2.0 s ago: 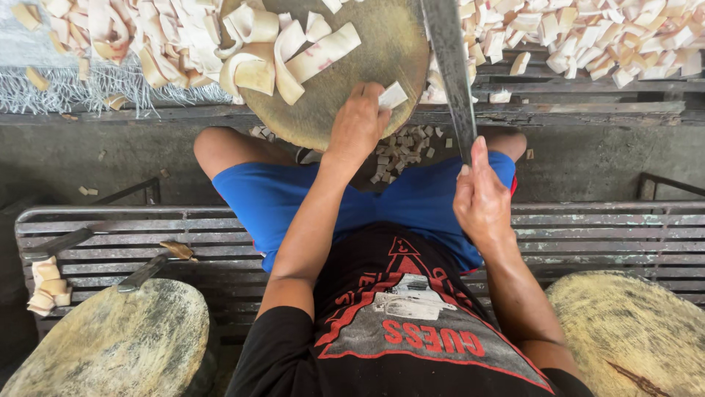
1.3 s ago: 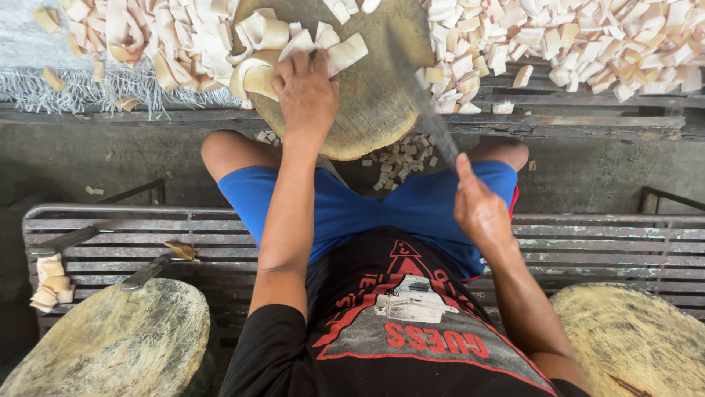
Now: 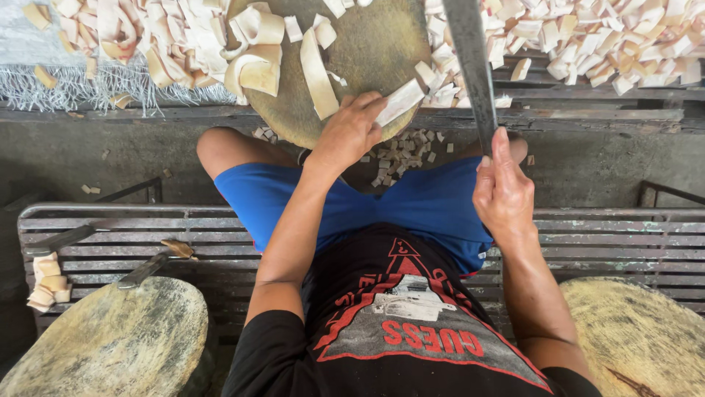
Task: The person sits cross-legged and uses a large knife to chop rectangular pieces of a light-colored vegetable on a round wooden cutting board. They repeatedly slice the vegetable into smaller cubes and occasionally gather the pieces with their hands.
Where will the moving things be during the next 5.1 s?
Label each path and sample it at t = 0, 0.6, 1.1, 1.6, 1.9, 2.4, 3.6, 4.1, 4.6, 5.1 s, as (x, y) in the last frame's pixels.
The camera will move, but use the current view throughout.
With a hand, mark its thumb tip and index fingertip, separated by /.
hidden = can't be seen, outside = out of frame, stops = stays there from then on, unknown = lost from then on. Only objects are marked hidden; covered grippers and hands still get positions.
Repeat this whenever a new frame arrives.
large knife: (476, 66) (409, 80) (397, 82) (416, 117) (396, 108) (465, 67) (431, 62) (439, 69) (439, 72) (412, 78)
long pale strip: (316, 75) (316, 75) (316, 75) (320, 65) (319, 61) (393, 87) (392, 106) (388, 109) (384, 108) (379, 112)
left hand: (376, 129)/(383, 101) (363, 126)/(375, 112) (366, 121)/(378, 108) (348, 113)/(330, 84) (328, 107)/(316, 69) (362, 105)/(371, 83) (371, 112)/(370, 103) (372, 111)/(371, 101) (372, 108)/(369, 100) (282, 93)/(251, 49)
right hand: (482, 162)/(498, 129) (460, 171)/(462, 136) (452, 174)/(449, 139) (451, 184)/(449, 150) (452, 197)/(450, 164) (483, 164)/(493, 130) (469, 169)/(475, 132) (472, 170)/(480, 136) (469, 180)/(477, 147) (457, 187)/(458, 152)

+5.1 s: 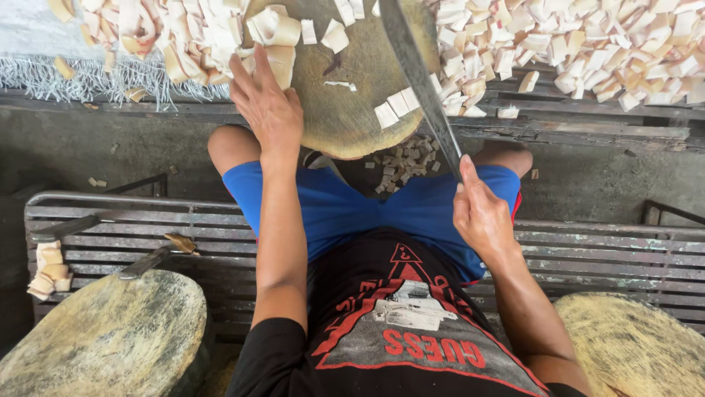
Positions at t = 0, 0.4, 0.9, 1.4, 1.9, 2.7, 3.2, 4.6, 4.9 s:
large knife: (420, 83) (467, 64) (456, 72) (506, 80) (365, 107) (439, 78) (505, 81) (498, 81) (434, 79)
curled tan and white strip: (275, 66) (279, 64) (292, 42) (381, 78) (351, 137) (310, 56) (316, 63) stops
flat pale strip: hidden hidden hidden (401, 66) (389, 121) (379, 119) (392, 113) (405, 109) (403, 109)
left hand: (292, 92)/(264, 48) (292, 90)/(262, 47) (284, 51)/(275, 35) (369, 57)/(379, 54) (341, 117)/(349, 120) (347, 115)/(347, 72) (376, 142)/(367, 102) (388, 133)/(389, 118) (390, 133)/(392, 119)
right hand: (460, 192)/(463, 156) (490, 166)/(498, 131) (476, 170)/(487, 137) (502, 179)/(520, 143) (423, 193)/(420, 157) (463, 173)/(469, 138) (497, 175)/(516, 144) (494, 179)/(512, 151) (473, 181)/(476, 146)

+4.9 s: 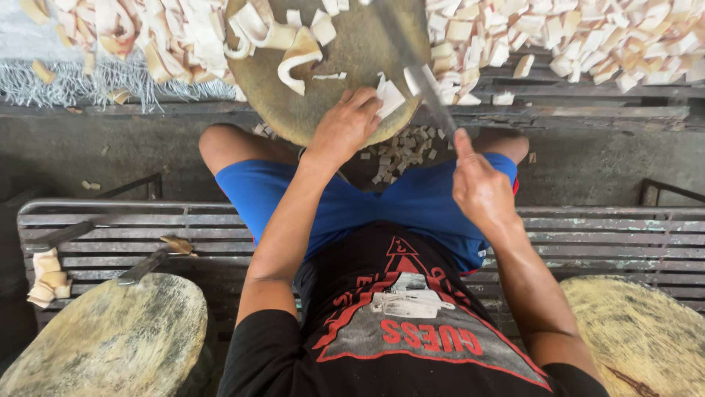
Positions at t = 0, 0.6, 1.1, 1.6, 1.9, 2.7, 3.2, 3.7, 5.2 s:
large knife: (416, 68) (421, 74) (447, 53) (452, 63) (513, 68) (404, 81) (397, 72) (395, 75) (485, 61)
curled tan and white strip: (297, 57) (297, 57) (309, 63) (390, 109) (393, 107) (377, 112) (376, 111) (369, 117) hidden
curved pale strip: (269, 32) (269, 32) (269, 32) (269, 32) (269, 32) (269, 32) (269, 32) (269, 32) (399, 88)
left hand: (376, 125)/(377, 111) (358, 114)/(355, 102) (307, 85)/(295, 59) (376, 114)/(381, 103) (382, 114)/(382, 102) (359, 119)/(360, 111) (365, 115)/(362, 106) (367, 114)/(358, 109) (369, 124)/(382, 93)
right hand: (461, 170)/(462, 134) (461, 178)/(465, 144) (476, 154)/(482, 120) (477, 164)/(489, 130) (488, 163)/(509, 141) (455, 173)/(453, 138) (451, 172)/(450, 137) (447, 178)/(449, 145) (496, 157)/(515, 126)

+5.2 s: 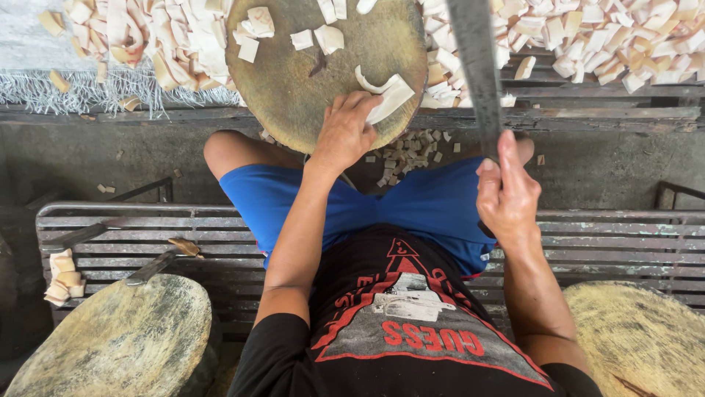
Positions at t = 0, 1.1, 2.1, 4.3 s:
large knife: (479, 68) (428, 88) (465, 30) outside
curved pale strip: (388, 98) (366, 120) hidden hidden
left hand: (366, 130)/(379, 99) (346, 136)/(353, 123) (308, 51)/(249, 12) (125, 26)/(116, 30)
right hand: (492, 163)/(510, 133) (466, 184)/(473, 156) (486, 117)/(495, 83) unknown

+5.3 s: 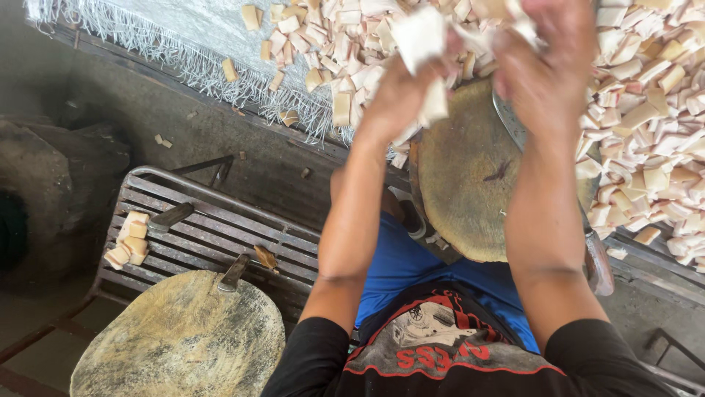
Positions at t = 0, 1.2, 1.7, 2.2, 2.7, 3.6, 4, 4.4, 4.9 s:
hooked pink-tipped strip: (485, 39) (457, 159) (457, 159) (457, 159) (457, 159) (463, 155) (457, 160) (450, 166) (450, 166)
broad pinkish strip: hidden (422, 48) (378, 14) (488, 120) (486, 169) stops
short thick tan strip: hidden hidden hidden hidden hidden hidden hidden (385, 87) (463, 131)
left hand: (446, 66)/(450, 49) (368, 106)/(338, 89) (360, 89)/(353, 83) (373, 60)/(347, 54) (355, 43)/(330, 29) (451, 118)/(454, 92) (388, 110)/(354, 95) (399, 107)/(391, 88) (525, 171)/(543, 148)
right hand: (508, 40)/(529, 15) (444, 50)/(442, 40) (405, 5)/outside (487, 142)/(501, 123) (444, 98)/(437, 89) (526, 143)/(525, 132) (402, 62)/(425, 36) (535, 93)/(541, 71) (585, 249)/(617, 227)

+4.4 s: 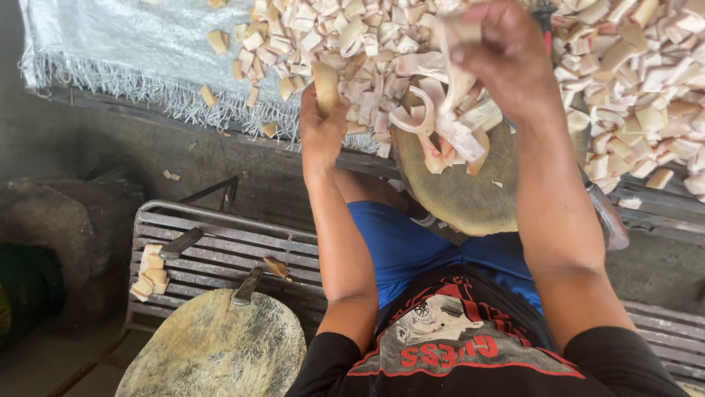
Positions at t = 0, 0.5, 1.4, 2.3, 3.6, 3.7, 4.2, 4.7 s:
large knife: (600, 210) (551, 147) (652, 186) outside (614, 234) (662, 240) (628, 231) (629, 220)
short thick tan strip: (325, 86) (421, 115) (585, 165) (620, 246) (612, 254) (603, 252) (622, 241) (622, 241)
left hand: (343, 102)/(333, 86) (476, 133)/(484, 106) (551, 168)/(545, 145) (554, 237)/(584, 215) (555, 243)/(562, 232) (551, 241)/(558, 230) (544, 244)/(548, 232) (549, 209)/(571, 196)
right hand: (455, 55)/(457, 32) (570, 198)/(599, 168) (657, 244)/(667, 246) (652, 310)/(700, 301) (608, 298)/(623, 272) (632, 304)/(659, 285) (610, 298)/(633, 274) (611, 282)/(632, 259)

